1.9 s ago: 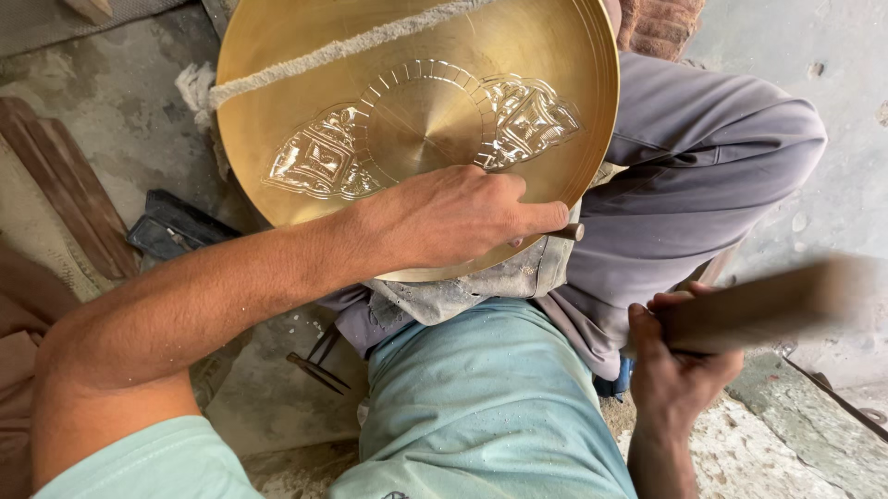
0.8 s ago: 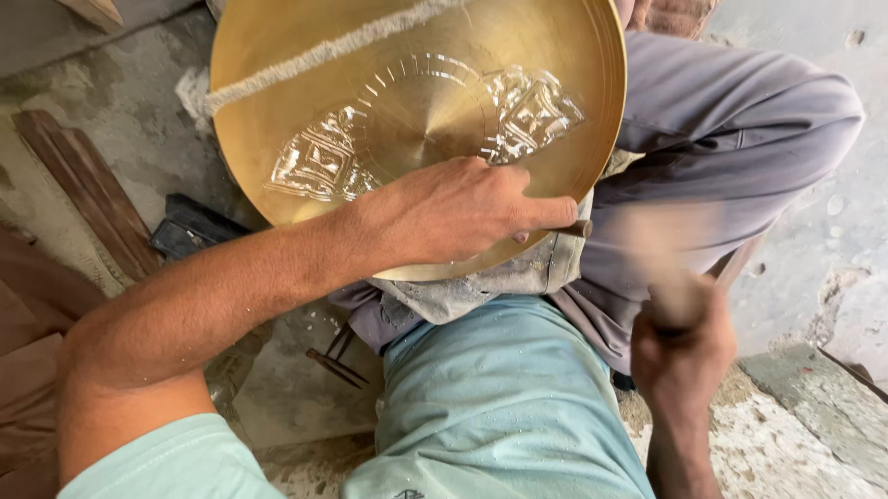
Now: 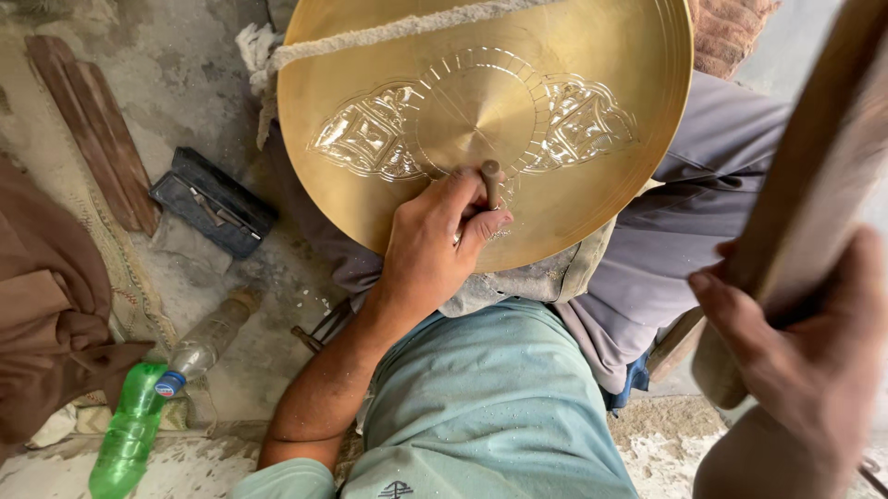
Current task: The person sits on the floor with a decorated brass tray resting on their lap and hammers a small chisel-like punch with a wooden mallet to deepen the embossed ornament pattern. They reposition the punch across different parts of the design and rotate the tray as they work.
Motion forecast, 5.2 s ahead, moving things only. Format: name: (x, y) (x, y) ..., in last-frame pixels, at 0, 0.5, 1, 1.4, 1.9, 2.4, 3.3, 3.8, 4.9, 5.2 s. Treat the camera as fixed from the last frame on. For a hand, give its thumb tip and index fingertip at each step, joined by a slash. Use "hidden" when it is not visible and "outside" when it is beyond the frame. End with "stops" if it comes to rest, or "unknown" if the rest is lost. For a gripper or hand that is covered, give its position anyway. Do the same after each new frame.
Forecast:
wooden mallet stick: (798, 215) (596, 147) (608, 143) (711, 89) (695, 86) (603, 163) (622, 179) (630, 183) (760, 105) (710, 125)
small metal punch: (491, 186) (494, 187) (512, 187) (515, 188) (518, 189) (512, 204) (511, 208) (514, 206) (508, 197) (504, 198)
left hand: (509, 212)/(495, 178) (512, 211)/(495, 180) (521, 211)/(510, 173) (525, 212)/(515, 172) (525, 217)/(518, 173) (524, 220)/(518, 174) (519, 225)/(518, 172) (517, 228)/(516, 173) (511, 227)/(503, 193) (507, 228)/(501, 186)
right hand: (707, 294)/(781, 261) (678, 185)/(681, 135) (708, 163)/(692, 123) (693, 157)/(726, 114) (688, 164)/(729, 123) (704, 170)/(686, 140) (710, 213)/(696, 156) (727, 212)/(716, 175) (744, 178)/(790, 92) (740, 199)/(763, 101)

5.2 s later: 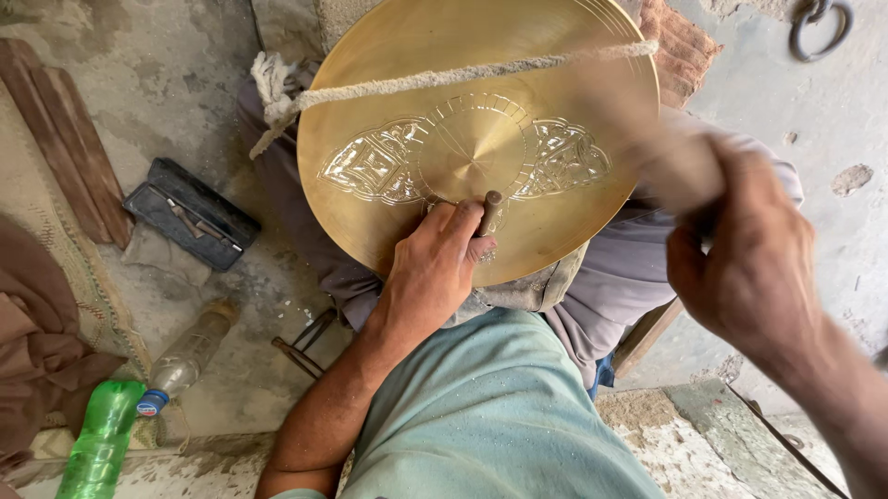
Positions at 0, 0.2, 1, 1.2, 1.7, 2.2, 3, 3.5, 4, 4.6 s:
wooden mallet stick: (669, 155) (685, 152) (660, 189) (670, 163) (643, 221) (640, 201) (651, 205) (748, 222) (733, 219) (727, 223)
small metal punch: (488, 215) (493, 213) (491, 218) (491, 220) (489, 227) (494, 218) (497, 219) (324, 227) (336, 238) (449, 164)
left hand: (491, 242)/(486, 204) (494, 244)/(486, 212) (494, 246)/(486, 213) (492, 248)/(484, 217) (490, 250)/(482, 214) (489, 254)/(486, 217) (492, 251)/(491, 214) (365, 237)/(331, 210) (377, 250)/(340, 222) (477, 176)/(448, 141)
right hand: (694, 220)/(712, 138) (689, 221)/(712, 159) (684, 231)/(694, 170) (689, 232)/(716, 163) (695, 246)/(678, 194) (679, 247)/(683, 188) (673, 259)/(699, 206) (694, 259)/(719, 246) (671, 245)/(694, 239) (669, 244)/(695, 240)

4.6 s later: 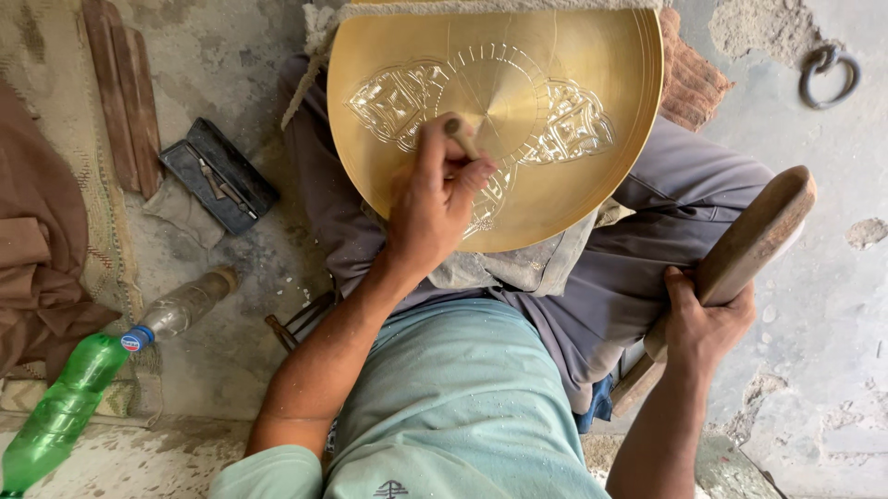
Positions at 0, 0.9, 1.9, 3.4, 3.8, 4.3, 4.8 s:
wooden mallet stick: (735, 254) (695, 134) (675, 158) (749, 182) (682, 190) (725, 177) (785, 174)
small metal punch: (465, 143) (514, 144) (507, 157) (531, 162) (527, 167) (530, 162) (520, 159)
left hand: (490, 158)/(467, 122) (521, 170)/(513, 120) (518, 179)/(512, 137) (528, 191)/(535, 143) (528, 193)/(538, 148) (530, 190)/(535, 144) (522, 183)/(523, 141)
right hand: (676, 271)/(702, 270) (755, 184)/(752, 113) (750, 191)/(761, 152) (725, 222)/(755, 166) (736, 241)/(750, 180) (740, 205)/(753, 160) (712, 207)/(722, 189)

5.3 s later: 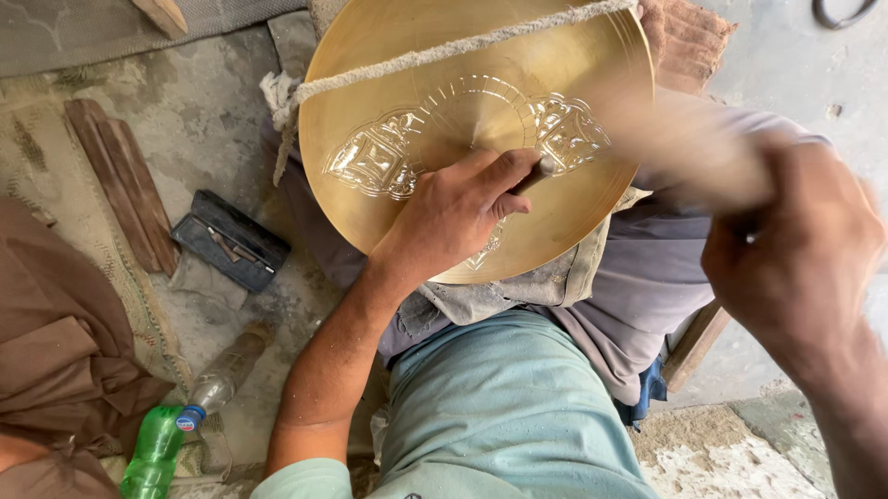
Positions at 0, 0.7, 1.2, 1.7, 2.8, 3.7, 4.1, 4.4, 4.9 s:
wooden mallet stick: (708, 159) (676, 181) (675, 110) (550, 151) (737, 215) (596, 180) (722, 196) (790, 177) (555, 211)
small metal punch: (531, 176) (511, 172) (472, 178) (477, 190) (581, 213) (489, 182) (440, 166) (456, 219) hidden
left hand: (530, 204)/(533, 159) (523, 191)/(511, 159) (498, 190)/(477, 165) (504, 197)/(486, 188) (529, 210)/(582, 194) (516, 202)/(502, 188) (473, 183)/(453, 173) (496, 203)/(471, 208) (497, 225)/(483, 211)
right hand: (742, 188)/(759, 146) (754, 235)/(751, 173) (654, 192)/(724, 125) (634, 123)/(648, 121) (650, 257)/(682, 253) (693, 184)/(698, 152) (669, 259)/(729, 239) (727, 261)/(804, 210) (701, 214)/(625, 127)

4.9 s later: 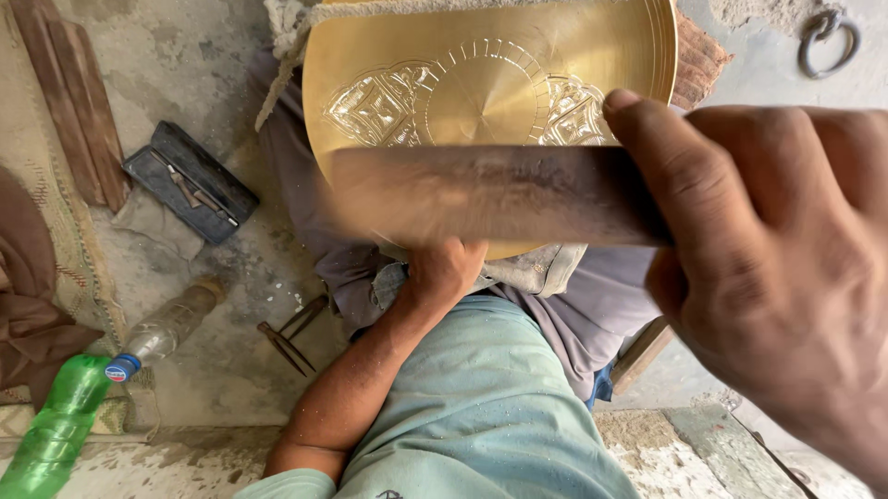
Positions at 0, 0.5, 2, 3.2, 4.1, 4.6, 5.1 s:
wooden mallet stick: (555, 194) (527, 218) (579, 197) (578, 213) (724, 174) (764, 168) (695, 209)
left hand: (481, 210)/(469, 193) (487, 205)/(480, 206) (491, 198)/(491, 186) (498, 220)/(487, 198) (530, 188)/(544, 138) (527, 187)/(533, 146) (526, 193)/(540, 148)
right hand: (692, 219)/(644, 116) (638, 201)/(613, 134) (680, 202)/(695, 147) (726, 207)/(690, 143) (826, 241)/(844, 156) (773, 228)/(797, 172) (773, 251)/(778, 202)

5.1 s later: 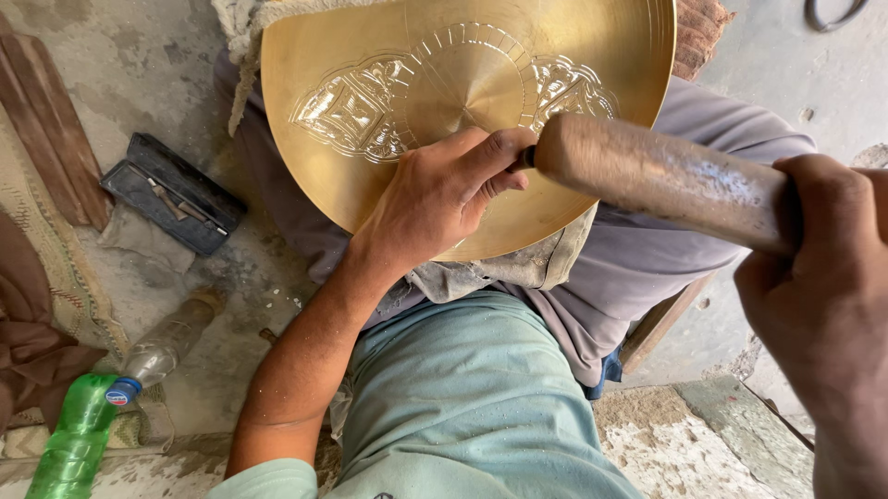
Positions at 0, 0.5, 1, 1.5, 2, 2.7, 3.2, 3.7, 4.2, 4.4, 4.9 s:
wooden mallet stick: (701, 187) (768, 184) (709, 133) (604, 116) (697, 149) (729, 225) (714, 125) (775, 130) (804, 117) (677, 101) (648, 121)
small metal punch: (522, 161) (426, 99) (443, 145) (456, 157) (516, 152) (552, 176) (496, 135) (521, 141) (505, 135) (498, 142) (535, 142)
left hand: (521, 182)/(533, 135) (465, 135)/(437, 100) (481, 156)/(452, 142) (478, 166)/(455, 152) (506, 169)/(521, 128) (508, 161)/(562, 156) (513, 165)/(498, 116) (517, 169)/(521, 122) (510, 157)/(511, 112) (515, 166)/(504, 122) (518, 167)/(537, 121)
right hand: (786, 227)/(791, 176) (773, 233)/(801, 191) (756, 185)/(769, 127) (725, 132)/(679, 54) (784, 214)/(780, 158) (701, 252)/(731, 226) (741, 175)/(775, 139) (716, 149)/(791, 97) (739, 157)/(757, 132) (739, 167)/(764, 105) (725, 192)/(735, 156)

